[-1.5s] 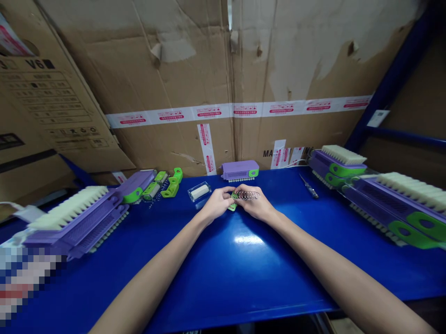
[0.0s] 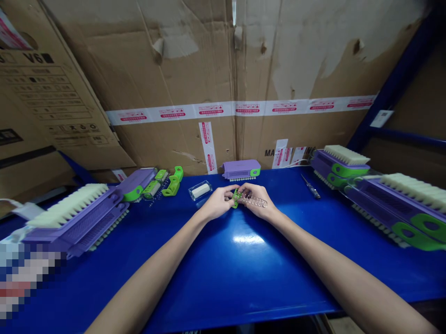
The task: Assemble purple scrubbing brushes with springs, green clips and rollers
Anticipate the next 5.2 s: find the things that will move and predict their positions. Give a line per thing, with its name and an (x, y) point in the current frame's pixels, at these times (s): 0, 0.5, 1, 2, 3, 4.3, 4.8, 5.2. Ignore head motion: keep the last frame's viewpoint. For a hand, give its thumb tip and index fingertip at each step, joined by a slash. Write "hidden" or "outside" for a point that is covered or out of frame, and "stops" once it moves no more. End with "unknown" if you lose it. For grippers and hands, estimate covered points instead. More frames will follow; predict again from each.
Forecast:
metal coil spring: (254, 200) (248, 200) (253, 202) (252, 195) (232, 174) (212, 174) (224, 180) (221, 176)
small green clip: (236, 199) (236, 196) (236, 198) (234, 193) (217, 185) (198, 179) (214, 185) (207, 181)
left hand: (235, 204)/(242, 187) (240, 201)/(243, 188) (238, 206)/(240, 187) (240, 205)/(237, 184) (227, 190)/(214, 179) (210, 183)/(196, 173) (225, 189)/(213, 180) (220, 184)/(206, 178)
right hand: (240, 200)/(238, 196) (240, 198)/(239, 196) (237, 201)/(240, 196) (239, 197)/(234, 191) (249, 186)/(247, 171) (253, 186)/(257, 168) (248, 180)/(240, 164) (245, 179)/(239, 167)

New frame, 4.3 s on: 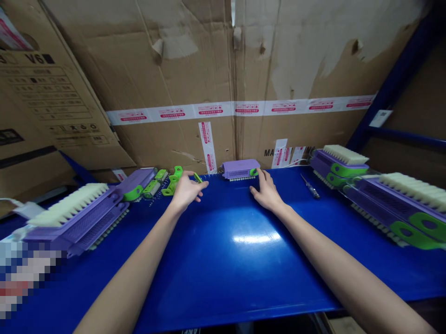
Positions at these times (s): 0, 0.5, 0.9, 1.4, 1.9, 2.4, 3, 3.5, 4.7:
purple scrubbing brush with green end: (241, 169) (245, 169) (248, 170) (242, 182) stops
metal coil spring: (212, 173) (223, 179) (220, 175) (223, 182) hidden hidden hidden hidden hidden
small green clip: (198, 178) (213, 185) (207, 181) (218, 184) (220, 184) (222, 186) (223, 186) hidden hidden
left hand: (209, 182)/(196, 173) (224, 189)/(212, 179) (220, 184)/(206, 178) (226, 189)/(219, 179) (224, 185)/(221, 178) (225, 186)/(220, 182) (225, 187)/(226, 187) (225, 188)/(226, 186) (223, 192)/(230, 185)
right hand: (252, 186)/(256, 168) (247, 180)/(239, 163) (244, 178)/(238, 167) (239, 188)/(241, 167) (246, 187)/(249, 169) (246, 195)/(248, 169) (246, 193)/(250, 169) stops

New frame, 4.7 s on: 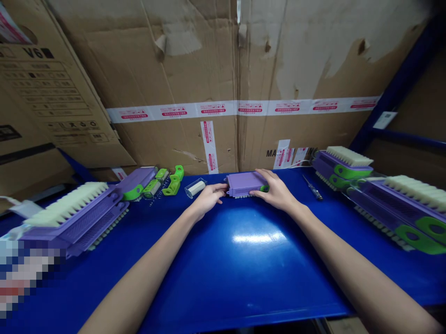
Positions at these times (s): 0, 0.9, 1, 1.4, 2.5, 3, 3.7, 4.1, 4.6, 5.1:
white roller in green holder: (197, 187) (201, 185) (201, 185) (192, 184) (208, 180) (221, 188) (221, 188) (220, 188) (222, 188) (225, 187)
clear plastic cap: (195, 188) (203, 185) (202, 184) (196, 179) hidden (192, 189) stops
left hand: (225, 193)/(232, 185) (205, 186)/(198, 179) (205, 184)/(199, 178) (194, 170)/(198, 174) (211, 180)/(210, 173) (224, 186)/(217, 178) (225, 187)/(218, 180) (224, 187)/(218, 180) (227, 192)/(224, 181) (229, 187)/(227, 179)
right hand: (250, 192)/(253, 170) (254, 189)/(258, 168) (254, 189)/(258, 168) (254, 189)/(259, 167) (251, 197)/(251, 171) (245, 199)/(251, 174) (243, 198)/(250, 176) (245, 192)/(251, 175) (249, 188)/(251, 176) (250, 188)/(251, 176)

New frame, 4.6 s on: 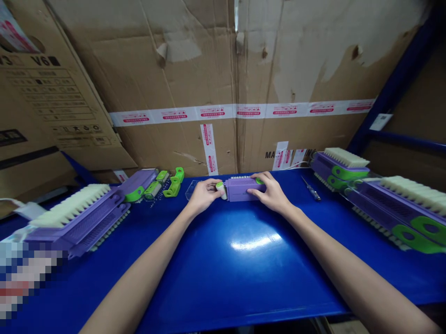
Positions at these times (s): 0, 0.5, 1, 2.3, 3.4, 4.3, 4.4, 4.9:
clear plastic cap: (191, 190) (191, 190) (191, 190) (191, 190) (200, 185) (208, 185) stops
left hand: (226, 193)/(223, 183) (228, 188)/(226, 181) (223, 183)/(227, 183) (221, 179)/(223, 183) (206, 187)/(199, 181) (211, 182)/(208, 177) (211, 179)/(209, 176) (212, 179)/(204, 173)

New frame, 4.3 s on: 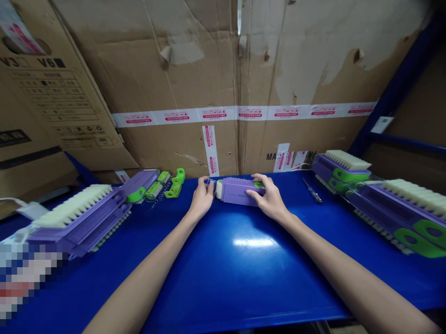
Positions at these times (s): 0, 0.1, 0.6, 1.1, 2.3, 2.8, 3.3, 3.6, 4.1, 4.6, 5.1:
clear plastic cap: (210, 186) (210, 185) (209, 187) (215, 184) (218, 189) (219, 190) (218, 191) (217, 187) (217, 194) (219, 195) (227, 182)
left hand: (212, 183)/(210, 178) (212, 180)/(210, 177) (214, 180)/(206, 174) (226, 191)/(217, 175) (234, 202)/(220, 179) (233, 203)/(222, 179) (231, 195)/(222, 182) (226, 195)/(221, 183) (212, 197)/(222, 187) (209, 200)/(222, 185) (212, 192)/(218, 183)
right hand: (248, 190)/(251, 177) (249, 188)/(252, 176) (251, 187)/(255, 175) (251, 188)/(254, 176) (250, 189)/(253, 179) (250, 190)/(253, 179) (249, 191)/(252, 177) (248, 193)/(247, 179) (245, 198)/(255, 170) (246, 200)/(253, 173) (250, 190)/(260, 172)

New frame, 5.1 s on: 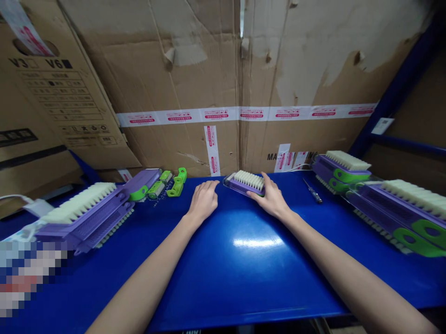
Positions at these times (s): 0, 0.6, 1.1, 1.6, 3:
purple scrubbing brush with green end: (246, 184) (230, 192) (221, 197) (219, 192) (141, 173)
left hand: (213, 191)/(219, 182) (240, 197)/(224, 176) (227, 203)/(212, 176) (221, 195)/(211, 173) (152, 166)/(127, 159)
right hand: (251, 189)/(260, 171) (250, 185)/(244, 180) stops

